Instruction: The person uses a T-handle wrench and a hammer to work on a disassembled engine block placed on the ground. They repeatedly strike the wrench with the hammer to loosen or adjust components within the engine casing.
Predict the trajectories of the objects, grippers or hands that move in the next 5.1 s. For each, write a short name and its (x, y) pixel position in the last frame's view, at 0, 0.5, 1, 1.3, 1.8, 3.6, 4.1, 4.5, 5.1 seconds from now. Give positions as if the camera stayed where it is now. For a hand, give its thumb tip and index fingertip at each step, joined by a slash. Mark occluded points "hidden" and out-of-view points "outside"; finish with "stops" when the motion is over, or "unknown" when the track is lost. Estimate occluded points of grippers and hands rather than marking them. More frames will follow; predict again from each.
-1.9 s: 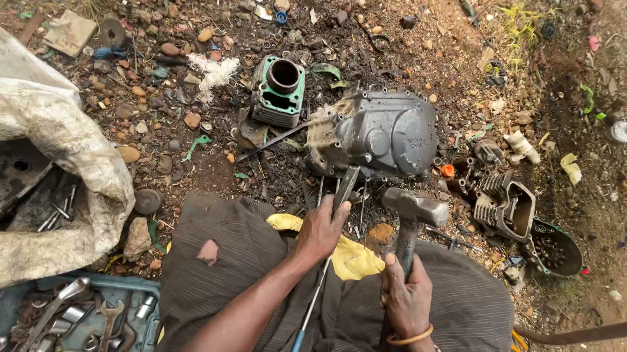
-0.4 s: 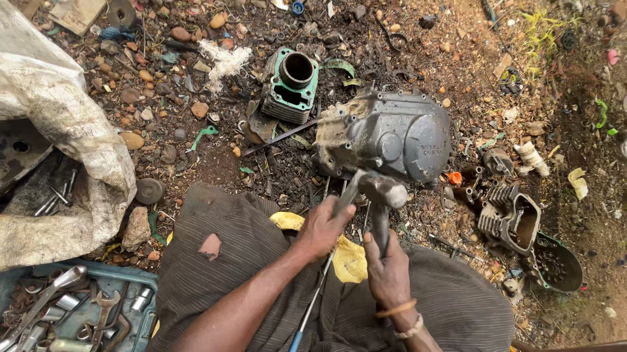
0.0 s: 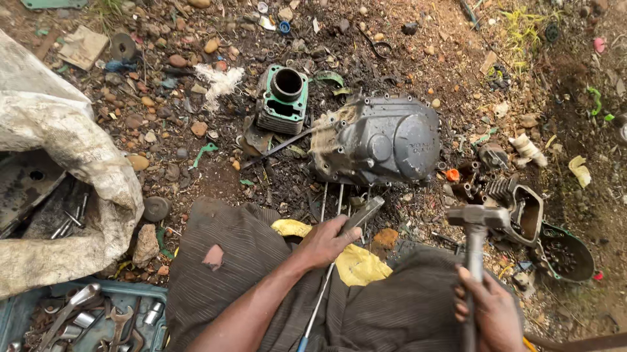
small sledge hammer: (475, 244) (507, 273) hidden hidden hidden hidden hidden hidden hidden
flat steel chisel: (361, 217) (191, 168) (155, 235) (149, 262) (145, 274) stops
blue T-handle wrench: (315, 305) (315, 305) (315, 305) (302, 325) (335, 296) (498, 165) (449, 165) (495, 168) (478, 161)
left hand: (361, 231)/(350, 234) (197, 182)/(172, 167) (155, 251)/(143, 250) (124, 282)/(109, 278) (276, 240)/(271, 231) (599, 143)/(517, 117) (534, 114)/(491, 119) (528, 124)/(481, 129) (535, 116)/(479, 153)
right hand: (465, 274)/(459, 271) (511, 302)/(529, 297) (502, 289)/(512, 285) outside/(299, 350) outside/(334, 321) (480, 158)/(491, 171) (493, 155)/(504, 162) (488, 160)/(506, 167) (471, 145)/(501, 153)

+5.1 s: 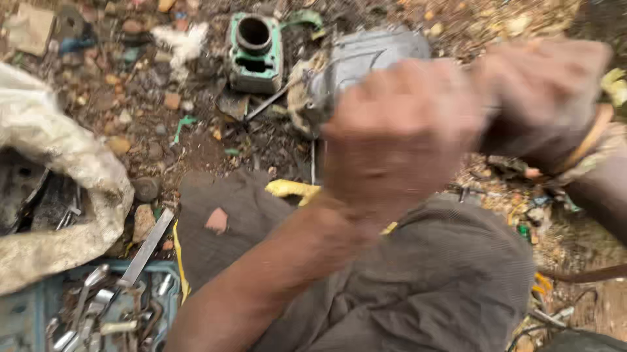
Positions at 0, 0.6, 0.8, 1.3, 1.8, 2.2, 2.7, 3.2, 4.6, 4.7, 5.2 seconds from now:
blue T-handle wrench: (481, 102) (471, 101) (433, 94) (431, 112) (445, 143) (449, 116) (418, 117) (399, 97) (340, 235) (328, 240) (325, 249)
left hand: (501, 27)/(439, 88) (474, 160)/(435, 106) (437, 126)/(409, 96) (427, 149)/(411, 147) (476, 158)/(445, 156) (488, 153)/(468, 133) (462, 122)/(444, 117) (372, 87)/(390, 91) (346, 237)/(333, 246) (332, 244)/(319, 249) (323, 258)/(311, 256)
right hand: (448, 77)/(484, 82) (548, 46)/(534, 22) (512, 35)/(491, 31) (464, 41)/(464, 78) (468, 71)/(485, 91) (461, 36)/(476, 65) (400, 58)/(423, 46) outside (490, 232)/(489, 228) (471, 234)/(473, 224) (446, 220)/(443, 208)

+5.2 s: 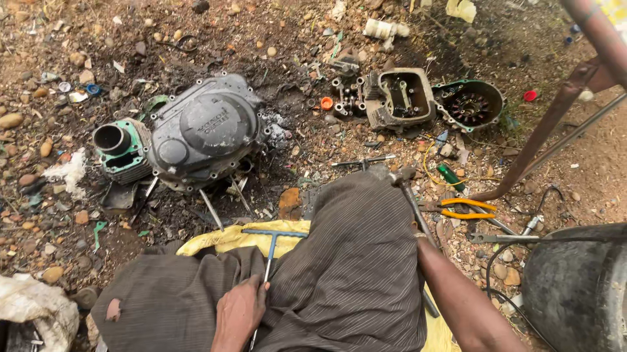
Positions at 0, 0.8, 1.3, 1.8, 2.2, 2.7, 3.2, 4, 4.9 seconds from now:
small sledge hammer: (409, 196) (409, 196) (409, 196) (398, 182) (487, 203) (424, 220) (358, 239) outside outside
blue T-handle wrench: (267, 274) (270, 260) stops
black T-handle wrench: hidden (459, 162) (167, 246) (134, 244) (134, 211) (139, 201) (139, 199) (146, 188) (133, 197)
left hand: (266, 284)/(258, 287) (283, 249)/(281, 240) (175, 249)/(176, 227) (168, 183)/(170, 177) (202, 160)/(189, 166) (207, 162)/(193, 162) (211, 159)/(197, 159) (215, 156)/(214, 154) (207, 156)/(203, 155)
right hand: (362, 195)/(360, 186) (446, 169)/(443, 158) (417, 173)/(419, 170) (411, 174)/(413, 180) (488, 183)/(478, 193) (451, 209)/(441, 214) (403, 228)/(399, 229) (222, 178)/(233, 161) (297, 189)/(298, 192)

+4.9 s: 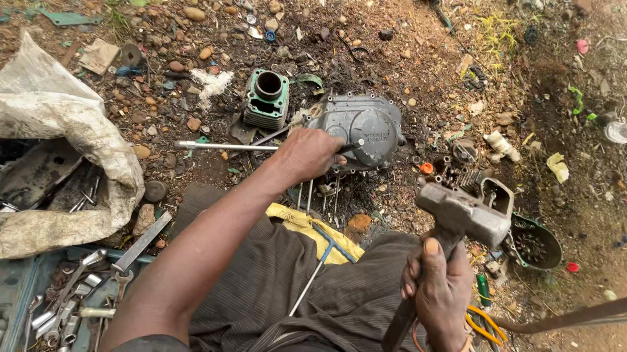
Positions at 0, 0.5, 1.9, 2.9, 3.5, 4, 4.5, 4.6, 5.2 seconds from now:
small sledge hammer: (446, 240) (440, 239) (447, 228) (395, 178) (433, 219) (442, 231) (418, 193) (384, 184) (407, 195)
right hand: (436, 242)/(426, 241) (430, 241)/(423, 244) (434, 230)/(431, 236) (389, 189)/(393, 197) (417, 216)/(413, 217) (430, 232)/(423, 243) (395, 194)/(394, 205) (377, 183)/(380, 196) (401, 192)/(401, 196)

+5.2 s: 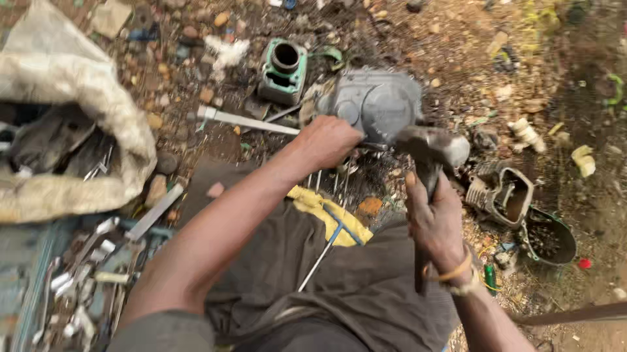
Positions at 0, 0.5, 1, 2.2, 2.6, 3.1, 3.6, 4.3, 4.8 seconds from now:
small sledge hammer: (427, 181) (463, 217) (426, 173) (490, 276) (457, 316) hidden hidden hidden hidden
blue T-handle wrench: (328, 247) (328, 247) (328, 247) (328, 247) (328, 247) (326, 246) (332, 245) (430, 258) (401, 142)
black T-handle wrench: (279, 128) (280, 121) (280, 123) (229, 144) (187, 135) (163, 161) stops
left hand: (359, 144)/(352, 138) (354, 140)/(345, 132) (353, 141)/(348, 135) (264, 137)/(259, 126) (198, 119)/(190, 113) (159, 190)/(120, 171) outside/(427, 306) (222, 237)/(198, 208) (206, 242)/(184, 216)
right hand: (419, 177)/(418, 182) (445, 213)/(438, 224) (406, 172)/(406, 186) (475, 277)/(479, 286) (489, 284)/(492, 284) (298, 267)/(315, 251) (338, 247)/(340, 240) (397, 230)/(400, 228) (369, 135)/(374, 133)

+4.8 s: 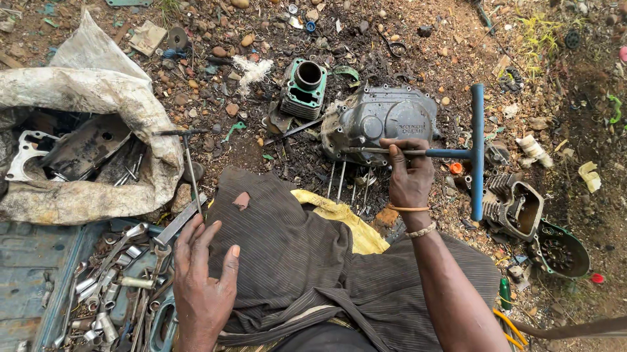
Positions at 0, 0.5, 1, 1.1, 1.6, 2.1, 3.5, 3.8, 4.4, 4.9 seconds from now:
blue T-handle wrench: (426, 153) (469, 150) (463, 160) (456, 159) hidden hidden (438, 151) (435, 149) (341, 264) (338, 282)
left hand: (238, 247)/(217, 222) (466, 154)/(469, 114) (490, 129)/(440, 131) (484, 127)/(443, 128) (495, 130)/(444, 142) (443, 166)/(424, 162) (468, 172)/(438, 117) (411, 193)/(405, 168) (255, 210)/(251, 199) (204, 162)/(198, 163)
right hand: (391, 147)/(396, 146) (380, 152)/(395, 137) (443, 164)/(462, 163) (432, 157)/(450, 166) (450, 167)/(469, 184) (443, 147)/(455, 141) (456, 161)/(505, 95) (491, 103)/(479, 108) (346, 301)/(338, 294) (353, 338)/(334, 322)

